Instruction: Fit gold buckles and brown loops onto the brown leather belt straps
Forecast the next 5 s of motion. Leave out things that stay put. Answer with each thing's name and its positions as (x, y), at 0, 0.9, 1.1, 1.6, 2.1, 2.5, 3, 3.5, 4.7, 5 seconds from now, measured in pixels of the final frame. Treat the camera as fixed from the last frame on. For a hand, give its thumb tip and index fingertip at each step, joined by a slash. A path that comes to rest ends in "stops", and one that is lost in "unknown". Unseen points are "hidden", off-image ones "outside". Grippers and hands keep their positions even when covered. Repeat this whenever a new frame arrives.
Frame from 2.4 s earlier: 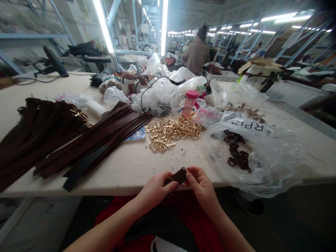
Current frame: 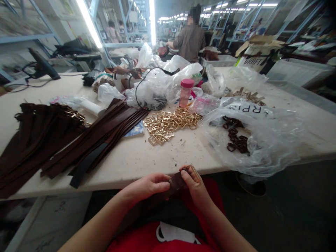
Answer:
brown leather strap with buckle: (169, 188) (171, 189) (172, 193) (177, 198) (178, 193) (180, 194) (181, 202) (181, 201) (155, 158) (152, 156)
left hand: (173, 186)/(176, 188) (171, 190)/(176, 183) (170, 193)/(178, 184) (174, 196)/(178, 188) (175, 191)/(179, 186) (174, 193)/(181, 191) (176, 199)/(182, 198) (173, 198)/(175, 199) (152, 158)/(151, 160) (136, 143)/(135, 141)
right hand: (182, 172)/(181, 172) (180, 181)/(178, 181) (181, 183)/(179, 182) (183, 188)/(180, 187) (183, 187)/(180, 186) (184, 189)/(181, 188) (186, 198)/(181, 196) (185, 197)/(180, 196) (197, 152)/(198, 145) (183, 161)/(184, 150)

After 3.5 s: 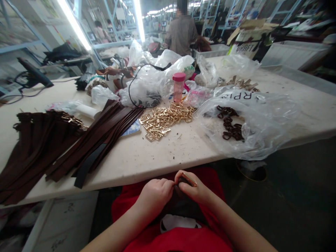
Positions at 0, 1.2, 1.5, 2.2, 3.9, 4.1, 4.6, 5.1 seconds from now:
brown leather strap with buckle: (177, 189) (151, 154) (149, 153) (144, 151) stops
brown leather strap: hidden hidden hidden (102, 129) (152, 154) (153, 155) (151, 175) (151, 180)
brown leather loop: hidden hidden hidden hidden hidden hidden (223, 120) (202, 124)
left hand: (171, 188)/(174, 189) (150, 154)/(148, 156) (133, 141)/(132, 139) (111, 135)/(112, 133) (157, 153)/(158, 156) (156, 152)/(157, 157) (157, 164)/(157, 157) (158, 163)/(163, 160)
right hand: (182, 186)/(177, 186) (192, 144)/(193, 137) (179, 153)/(180, 144) (185, 149)/(187, 139) (170, 123)/(170, 118) (200, 115)/(198, 115) (222, 123)/(223, 124) (201, 124)/(203, 127)

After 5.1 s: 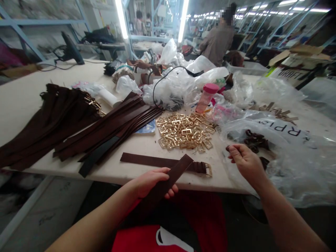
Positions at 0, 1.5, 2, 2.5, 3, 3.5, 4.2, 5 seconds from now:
brown leather strap: (158, 194) (169, 189) (171, 182) (164, 178) (166, 180) (168, 191) (170, 191) (176, 185)
gold buckle: hidden hidden hidden (193, 139) (185, 154) (174, 178) (173, 184) (174, 179)
brown leather loop: (229, 148) (183, 168) (176, 177) hidden hidden hidden hidden hidden
left hand: (171, 178)/(175, 174) (178, 181)/(177, 190) (178, 185)/(180, 178) (172, 168)/(169, 175) (177, 168)/(178, 169) (179, 180)/(179, 182) (179, 186)/(180, 190) (181, 187)/(176, 182)
right hand: (229, 149)/(228, 151) (189, 169)/(188, 157) (178, 176)/(177, 171) (195, 142)/(192, 141) (188, 158)/(189, 161) (180, 177)/(177, 172) (184, 182)/(181, 179) (185, 191)/(178, 189)

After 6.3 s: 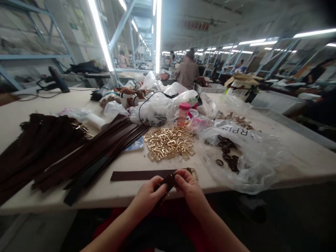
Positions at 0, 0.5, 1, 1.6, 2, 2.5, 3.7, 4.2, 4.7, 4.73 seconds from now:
brown leather strap: (164, 184) (163, 190) (164, 191) (166, 196) (165, 200) (164, 198) (167, 204) (155, 185) (165, 176) (164, 176)
gold buckle: (163, 188) (166, 193) (167, 192) (169, 198) (171, 196) (183, 194) (180, 205) (195, 179) (191, 173) (191, 173)
brown leather loop: (174, 176) (170, 181) (171, 184) (173, 196) hidden hidden hidden hidden hidden hidden
left hand: (169, 185)/(167, 190) (167, 189)/(167, 194) (167, 195)/(171, 186) (166, 198)/(167, 184) (167, 203)/(168, 193) (169, 204)/(169, 206) (171, 211)/(176, 199) (155, 184)/(154, 182) (164, 175)/(163, 175) (164, 174)/(163, 174)
right hand: (176, 176)/(176, 175) (174, 179)/(168, 176) (172, 181)/(169, 182) (172, 191)/(172, 192) (170, 199)/(166, 200) (173, 191)/(182, 200) (171, 201)/(167, 200) (190, 174)/(187, 173) (183, 175)/(187, 162) (184, 175)/(187, 163)

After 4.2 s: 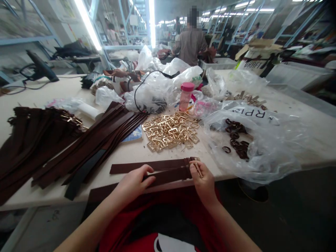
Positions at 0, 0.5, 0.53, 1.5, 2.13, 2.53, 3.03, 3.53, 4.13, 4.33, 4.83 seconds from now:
brown leather strap: (155, 180) (165, 168) (165, 168) (146, 171) stops
brown leather strap: hidden hidden hidden (98, 135) (164, 186) (165, 186) (164, 192) (162, 188) (164, 192) (166, 195) (165, 183)
gold buckle: (198, 169) (195, 162) (195, 162) (196, 161) (199, 160) stops
brown leather loop: hidden hidden hidden hidden hidden (226, 147) (225, 146) (187, 164) (184, 168) (180, 177) hidden
left hand: (155, 179)/(154, 175) (165, 167)/(164, 166) (165, 166)/(164, 165) (108, 143)/(106, 142) (171, 191)/(171, 190) (172, 177)/(172, 177) (171, 185)/(174, 181) (168, 188)/(172, 185) (169, 189)/(173, 196) (170, 192)/(175, 196) (169, 179)/(171, 182)
right hand: (193, 166)/(191, 164) (186, 167)/(190, 153) (186, 167)/(189, 153) (195, 163)/(197, 153) unknown

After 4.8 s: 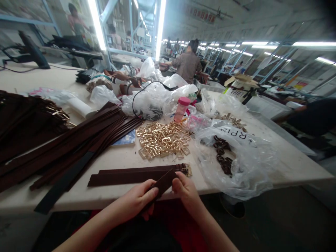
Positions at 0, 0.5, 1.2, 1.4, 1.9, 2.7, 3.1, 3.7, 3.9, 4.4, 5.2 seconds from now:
brown leather strap: (155, 193) (148, 188) (146, 182) (145, 183) (143, 197) (149, 203) (148, 202) (150, 195) (150, 196) (154, 200) (153, 194)
gold buckle: hidden (182, 152) (160, 191) (162, 189) (176, 182) (172, 184) (169, 182) (154, 192) (154, 195) (152, 202) (153, 192)
left hand: (160, 189)/(161, 193) (153, 177)/(153, 185) (160, 185)/(158, 178) (159, 186)/(156, 180) (152, 195)/(151, 200) (157, 203)/(158, 207) (156, 204)/(158, 206) (158, 200)/(157, 200) (158, 200)/(158, 203) (161, 204)/(159, 210) (158, 200)/(158, 188)
right hand: (173, 177)/(170, 180) (184, 147)/(186, 150) (162, 199)/(165, 197) (167, 187)/(162, 191) (179, 179)/(174, 183) (174, 185)/(172, 172) (169, 186)/(167, 173) (159, 193)/(157, 189) (164, 191)/(158, 197) (161, 201)/(160, 200) (162, 202)/(156, 199)

